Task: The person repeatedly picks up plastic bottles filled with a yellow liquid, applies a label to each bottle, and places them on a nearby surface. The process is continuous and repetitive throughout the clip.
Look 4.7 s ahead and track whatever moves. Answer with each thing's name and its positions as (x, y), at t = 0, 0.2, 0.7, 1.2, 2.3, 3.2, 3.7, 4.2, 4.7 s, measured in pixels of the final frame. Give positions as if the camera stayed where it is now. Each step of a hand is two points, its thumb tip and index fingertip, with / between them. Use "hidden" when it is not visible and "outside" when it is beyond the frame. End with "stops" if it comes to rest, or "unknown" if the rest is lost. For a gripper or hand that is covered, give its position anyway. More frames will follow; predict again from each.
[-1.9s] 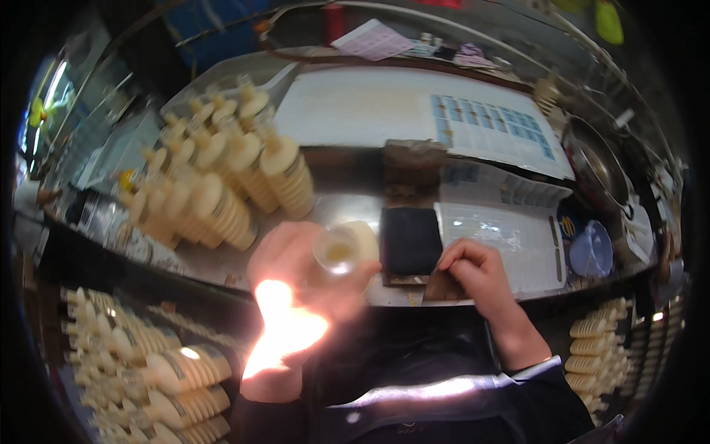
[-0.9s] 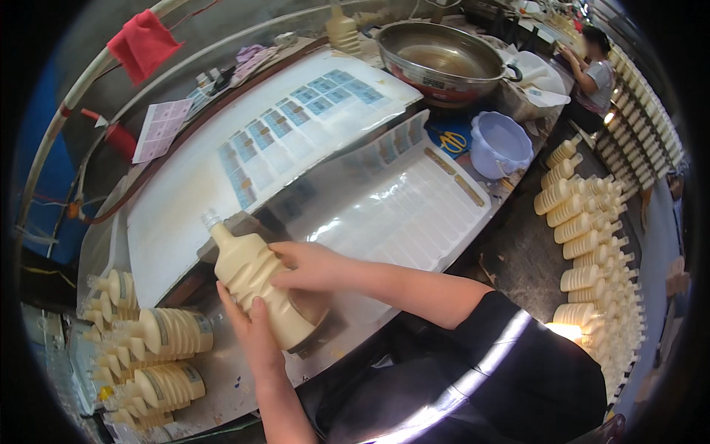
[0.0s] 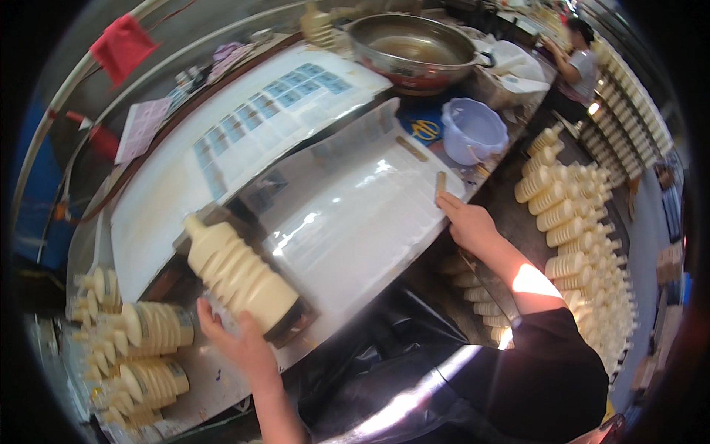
brown scraper card: (466, 255) (448, 272) (358, 341) (307, 302) (274, 266) (279, 264) (279, 264) (280, 261) (283, 258)
gold strip label: (440, 185) (459, 201) (285, 302) (210, 282) (212, 245) stops
left hand: (241, 315)/(203, 298) (256, 314)/(218, 300) (295, 298)/(281, 297) (200, 278)/(194, 275) (203, 260)/(203, 266) (212, 250)/(201, 243) stops
right hand: (458, 218)/(444, 203) (464, 221)/(456, 211) (310, 296)/(289, 286) (249, 279)/(250, 278) (238, 228)/(247, 232) (229, 237)/(233, 226) (231, 231)/(233, 225) (231, 230)/(232, 226) (233, 225)/(232, 223)

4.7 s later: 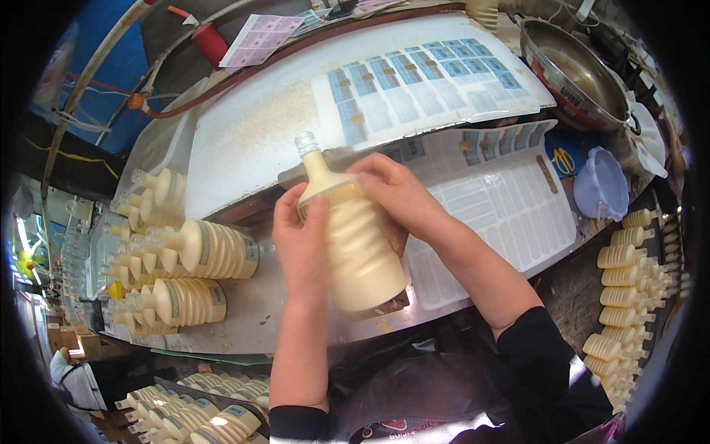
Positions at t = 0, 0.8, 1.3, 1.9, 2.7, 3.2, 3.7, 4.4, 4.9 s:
cream ribbed bottle: (355, 235) (352, 235) (351, 237) (350, 237) (347, 239) (346, 237) (348, 238) (344, 246) (345, 249)
brown scraper card: (396, 235) (392, 238) (380, 184) (385, 176) (386, 232) (392, 228) (397, 221) (395, 250) (399, 255)
gold strip label: (333, 193) (332, 197) (333, 196) (332, 199) (336, 196) (334, 198) (334, 199) (335, 218) (336, 223)
left hand: (320, 197)/(309, 185) (323, 198)/(310, 187) (324, 196)/(313, 186) (288, 202)/(306, 189) (304, 196)/(318, 189) (296, 201)/(317, 187) (290, 203)/(312, 191) (293, 217)/(310, 195) (290, 223)/(309, 196)
right hand: (354, 180)/(351, 176) (351, 187)/(355, 179) (370, 180)/(367, 165) (388, 166)/(384, 156) (341, 192)/(359, 178) (353, 176)/(350, 179) (360, 173)/(348, 177) (358, 194)/(347, 183) (361, 197)/(348, 183)

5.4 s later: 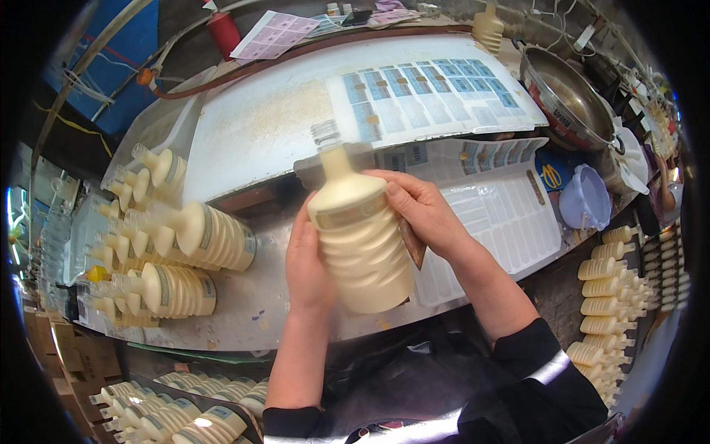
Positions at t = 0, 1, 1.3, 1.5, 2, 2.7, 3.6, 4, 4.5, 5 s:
brown scraper card: (413, 243) (421, 239) (419, 263) (415, 257) (400, 230) (404, 229) hidden hidden (382, 153) (374, 151)
gold strip label: (352, 212) (356, 220) (346, 222) (345, 216) (344, 193) (347, 196) (352, 189) (352, 190) (352, 192) (345, 194)
left hand: (308, 222)/(318, 193) (312, 229)/(320, 199) (306, 226)/(314, 197) (304, 220)/(315, 193) (305, 190)/(329, 185) (307, 191)/(328, 183) (318, 193)/(326, 182) (297, 203)/(326, 192) (328, 195)/(323, 190) (357, 242)/(340, 217)
right hand: (384, 183)/(365, 174) (398, 184)/(368, 178) (394, 208)/(368, 183) (388, 199)/(365, 180) (360, 185)/(359, 183) (362, 185)/(360, 181) (359, 225)/(346, 215) (337, 203)/(329, 188) (386, 152)/(388, 122) (382, 152)/(384, 123)

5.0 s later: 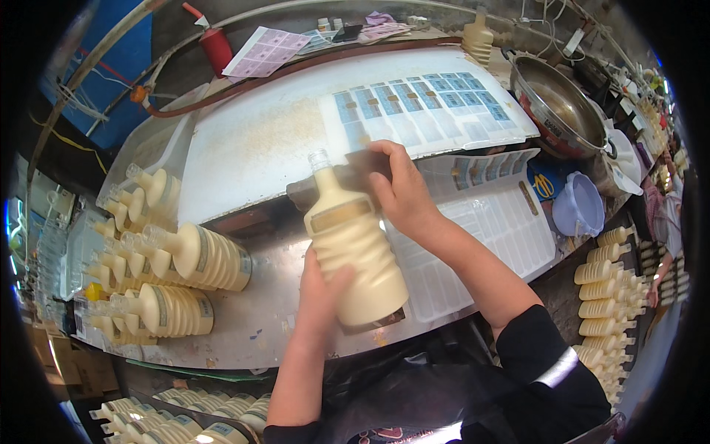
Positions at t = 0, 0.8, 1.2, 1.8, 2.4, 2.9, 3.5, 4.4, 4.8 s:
brown scraper card: (367, 172) (327, 170) (341, 169) (368, 170) (332, 169) (326, 173) (366, 168) (371, 169) (368, 186)
left hand: (352, 263)/(335, 237) (381, 251)/(333, 235) (376, 248)/(321, 227) (313, 216)/(316, 211) (306, 224)/(317, 214) (304, 217)/(316, 213) (328, 254)/(308, 240) (376, 295)/(332, 257) (375, 296)/(326, 262)
right hand: (375, 173)/(376, 143) (335, 178)/(329, 144) (346, 169)/(344, 138) (375, 171)/(376, 143) (346, 173)/(344, 143) (336, 178)/(336, 153) (374, 172)/(375, 143) (373, 176)/(374, 144) (374, 189)/(375, 160)

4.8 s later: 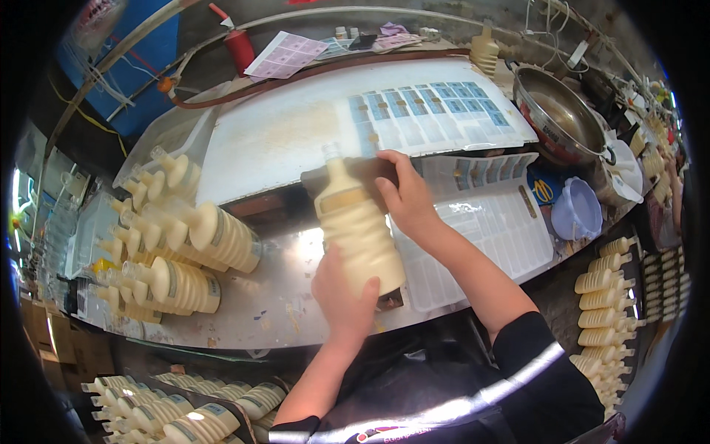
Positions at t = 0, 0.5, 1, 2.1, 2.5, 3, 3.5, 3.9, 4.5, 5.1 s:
brown scraper card: (375, 178) (406, 218) (430, 251) hidden hidden hidden (458, 340) (439, 328) (417, 303) (423, 305)
blue label with gold emblem: hidden hidden hidden (456, 217) (458, 247) (464, 282) (428, 290) (385, 299) (370, 277) (370, 277)
left hand: (376, 280)/(333, 245) (371, 274)/(323, 246) (358, 286)/(320, 252) (356, 278)/(319, 246) (357, 280)/(318, 252) (440, 308)/(444, 304) (430, 296)/(434, 283) (371, 301)/(365, 292) (344, 286)/(340, 287) (336, 279)/(326, 266)
right hand: (381, 181)/(383, 155) (358, 231)/(347, 216) (424, 218)/(419, 207) (458, 255)/(458, 248) (462, 290)/(457, 266) (465, 303)/(467, 296) (449, 300)/(430, 282) (401, 300)/(395, 291) (394, 261)/(395, 249) (397, 260)/(393, 246)

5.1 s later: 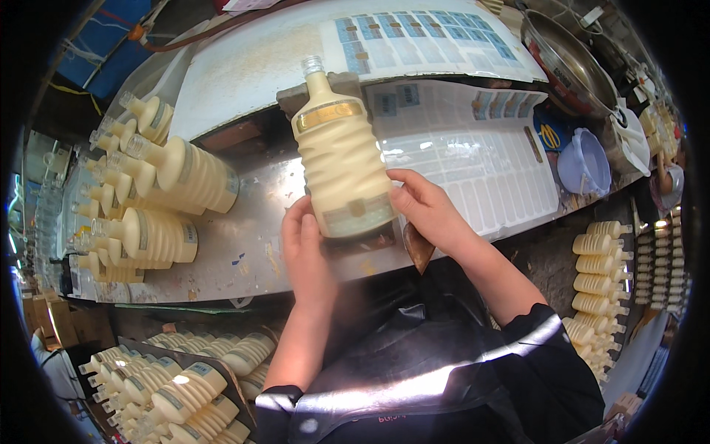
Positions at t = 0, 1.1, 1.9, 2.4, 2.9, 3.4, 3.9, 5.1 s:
brown scraper card: (418, 246) (419, 242) (415, 232) (407, 219) (358, 230) (376, 213) (405, 247) (329, 186)
blue label with gold emblem: (357, 212) (357, 212) (359, 211) (359, 211) (369, 203) (376, 204) (364, 207) (358, 213)
left hand: (318, 213)/(307, 200) (323, 217)/(306, 196) (332, 218)/(311, 194) (332, 217)/(313, 195) (350, 229)/(318, 192) (364, 225)/(329, 188) (330, 210)/(315, 190) (290, 213)/(319, 191)
right hand: (389, 192)/(384, 177) (386, 196)/(375, 176) (403, 185)/(388, 173) (409, 210)/(412, 190) (378, 255)/(360, 244) (395, 222)/(387, 204) (379, 200)/(386, 180) (344, 193)/(325, 179)

